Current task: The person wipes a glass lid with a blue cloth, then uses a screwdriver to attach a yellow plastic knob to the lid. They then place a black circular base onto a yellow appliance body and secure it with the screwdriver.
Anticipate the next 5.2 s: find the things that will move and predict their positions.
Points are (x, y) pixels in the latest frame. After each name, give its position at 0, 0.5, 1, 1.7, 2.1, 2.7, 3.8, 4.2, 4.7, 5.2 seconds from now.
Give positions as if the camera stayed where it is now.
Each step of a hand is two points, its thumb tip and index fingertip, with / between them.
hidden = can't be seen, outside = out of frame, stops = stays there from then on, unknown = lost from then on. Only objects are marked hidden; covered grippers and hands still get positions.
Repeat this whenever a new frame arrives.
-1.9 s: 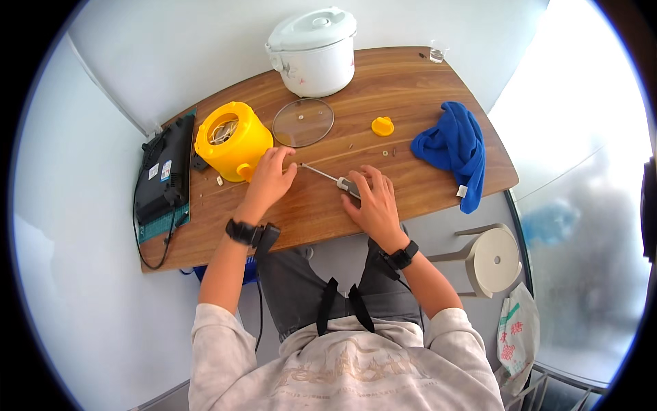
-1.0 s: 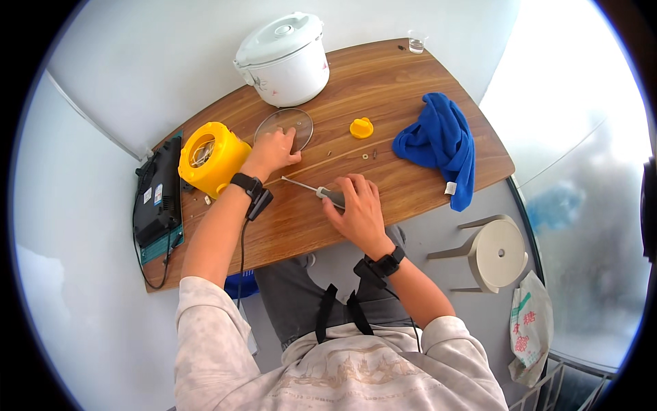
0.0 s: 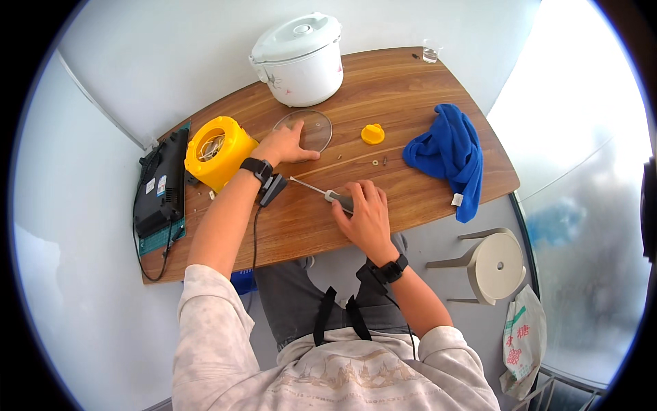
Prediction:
round glass lid: (302, 135) (297, 130) (285, 139) (275, 214) (281, 222) (279, 224) (277, 223) (276, 222) (276, 240) (272, 261)
blue cloth: (450, 154) (450, 154) (450, 154) (450, 154) (450, 154) (450, 154) (451, 151) (455, 145) (285, 226) (284, 269)
small white grommet: hidden hidden (284, 137) (277, 212) (284, 220) (282, 222) (279, 222) (278, 220) hidden hidden
left hand: (318, 158)/(297, 121) (301, 147)/(294, 129) (269, 149)/(276, 132) (262, 222)/(271, 208) (271, 228)/(280, 213) (241, 220)/(282, 212) (237, 222)/(278, 212) (235, 223)/(267, 199) (238, 236)/(276, 202) (242, 272)/(261, 220)
right hand: (338, 203)/(348, 188) (339, 202)/(348, 189) (341, 196)/(352, 183) (351, 189)/(357, 181) (364, 187)/(366, 177) (394, 121)/(394, 100) (399, 125)/(417, 100) (459, 143)/(473, 121) (311, 207)/(322, 176) (309, 274)/(293, 254)

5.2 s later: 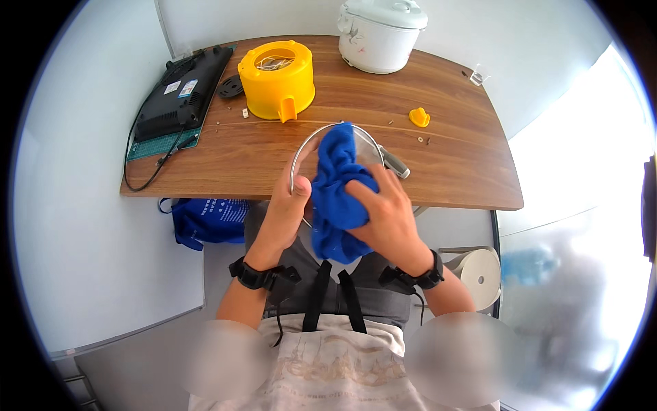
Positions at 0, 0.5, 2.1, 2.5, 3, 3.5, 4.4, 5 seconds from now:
round glass lid: (337, 177) (332, 178) (329, 185) (322, 187) (334, 187) (323, 184) (330, 201) (330, 165)
blue cloth: (339, 193) (341, 194) (355, 179) (341, 198) (357, 198) (385, 191) (373, 197) (464, 172)
small white grommet: hidden hidden hidden hidden hidden (324, 184) (332, 201) (330, 164)
left hand: (298, 177)/(311, 144) (284, 159)/(299, 146) (307, 200)/(296, 153) (303, 200)/(294, 154) (316, 207)/(310, 156) (303, 192)/(294, 155) (309, 191)/(307, 159) (308, 167)/(302, 136)
right hand: (347, 215)/(346, 185) (349, 224)/(347, 192) (362, 219)/(349, 185) (356, 227)/(332, 212) (361, 228)/(352, 194) (381, 198)/(396, 170) (368, 191)/(374, 172) (469, 140)/(485, 136)

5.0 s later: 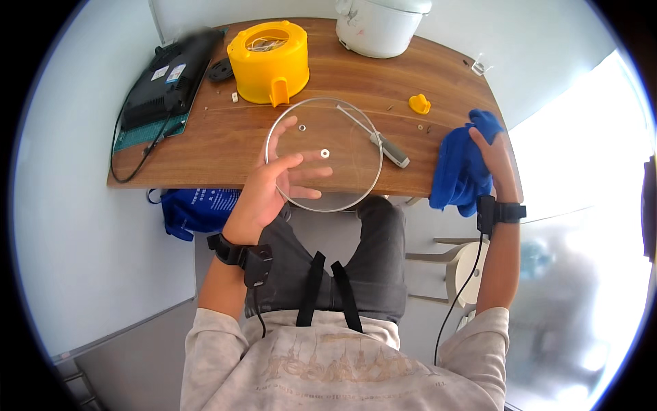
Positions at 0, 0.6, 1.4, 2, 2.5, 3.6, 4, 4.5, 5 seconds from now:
round glass lid: (324, 154) (332, 103) (353, 66) (348, 66) (346, 70) (346, 77) (345, 76) (347, 77) (350, 79)
small white grommet: (324, 153) (334, 103) (356, 70) (353, 70) (370, 72) (380, 76) (360, 78) (350, 79) (351, 81)
left hand: (300, 156)/(294, 122) (314, 109)/(303, 74) (338, 79)/(340, 52) (333, 81)/(332, 55) (331, 81)/(328, 58) (330, 85)/(328, 64) (329, 84)/(327, 64) (331, 84)/(330, 63) (333, 89)/(334, 65)
right hand: (471, 131)/(487, 128) (343, 117)/(342, 101) (354, 74)/(363, 71) (354, 74)/(360, 70) (370, 75)/(370, 69) (384, 77)/(377, 72) (359, 82)/(355, 72) (351, 84)/(357, 78) (352, 85)/(358, 82)

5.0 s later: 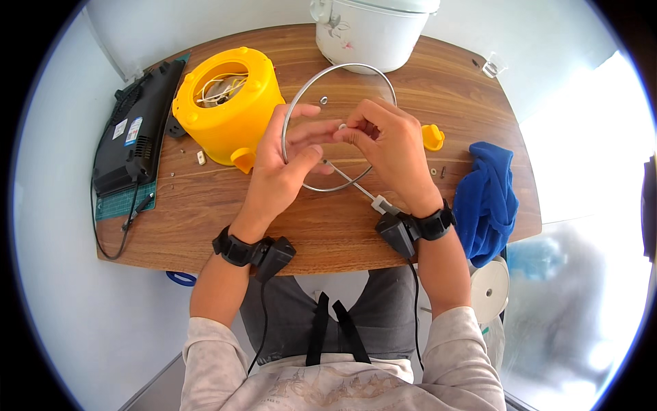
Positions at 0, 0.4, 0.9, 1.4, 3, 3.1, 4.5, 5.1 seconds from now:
round glass lid: (340, 127) (336, 124) (344, 126) (348, 128) (307, 241) (308, 238) (328, 249) (330, 253)
yellow plastic knob: (432, 137) (432, 137) (432, 137) (432, 137) (434, 136) (434, 134) (325, 268) (321, 270)
small white grommet: (342, 126) (338, 123) hidden hidden (307, 242) (307, 238) (326, 250) (328, 254)
left hand: (318, 147)/(315, 107) (318, 143)/(311, 107) (321, 148)/(321, 112) (324, 148)/(321, 111) (273, 237)/(274, 220) (273, 234)/(274, 217) (301, 259)/(290, 233) (303, 261)/(293, 238)
right hand: (344, 133)/(352, 128) (346, 129)/(350, 125) (352, 123)/(370, 119) (358, 126)/(371, 125) (403, 146)/(398, 134) (402, 145)/(397, 134) (346, 251)/(340, 230) (339, 247)/(331, 233)

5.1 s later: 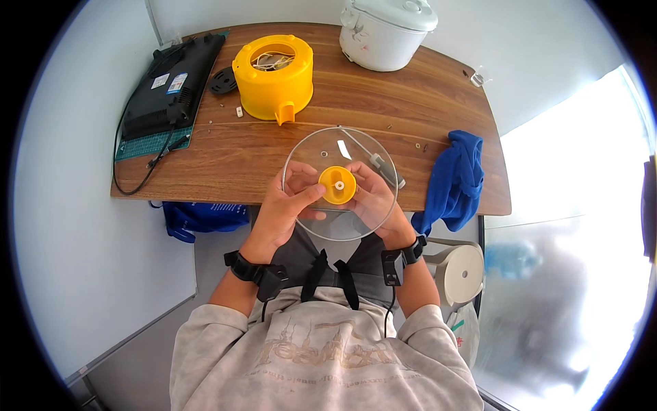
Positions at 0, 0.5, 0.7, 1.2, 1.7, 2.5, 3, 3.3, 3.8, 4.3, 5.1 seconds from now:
round glass lid: (340, 184) (340, 183) (340, 184) (340, 183) (334, 178) (326, 174) stops
yellow plastic knob: (337, 185) (338, 185) (339, 185) (340, 184) (334, 180) (327, 174) stops
small white grommet: (339, 185) (339, 185) (339, 185) (340, 184) (334, 180) (326, 174) (326, 173) (326, 172) hidden hidden (326, 174)
small metal screw: (390, 127) (390, 127) (390, 127) (390, 127) (390, 127) (391, 128) (341, 169) (328, 173) stops
left hand: (320, 186)/(313, 172) (319, 186)/(312, 173) (320, 187)/(311, 171) (320, 186)/(313, 172) (316, 183)/(308, 169) (313, 178)/(305, 167) stops
right hand: (347, 179)/(341, 172) (348, 179)/(342, 173) (348, 178)/(341, 172) (349, 180)/(342, 172) (359, 178)/(354, 167) (394, 128)/(394, 126) (346, 173)/(345, 165) (334, 174)/(334, 168) (330, 176)/(329, 170) (329, 178)/(330, 175) (331, 176)/(335, 170)

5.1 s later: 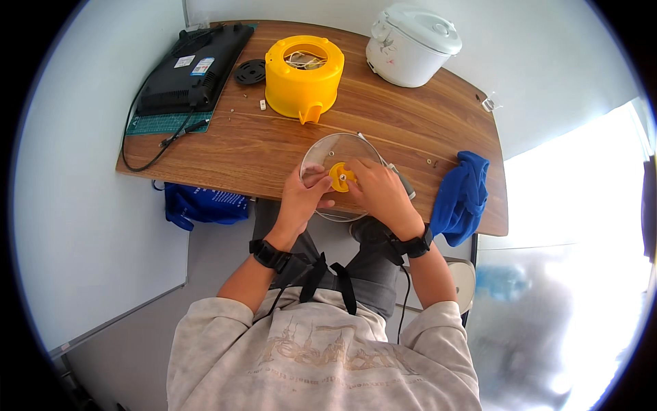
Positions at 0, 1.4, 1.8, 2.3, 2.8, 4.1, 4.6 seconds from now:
grey-handled screwdriver: (393, 171) (393, 171) (391, 170) (399, 165) (404, 183) (389, 183) (380, 171)
right hand: (348, 180)/(352, 174) (344, 178)/(347, 176) (379, 166)/(388, 166) (409, 182)/(420, 172) (424, 198)/(429, 181) (410, 204)/(407, 182) (364, 171)/(383, 151)

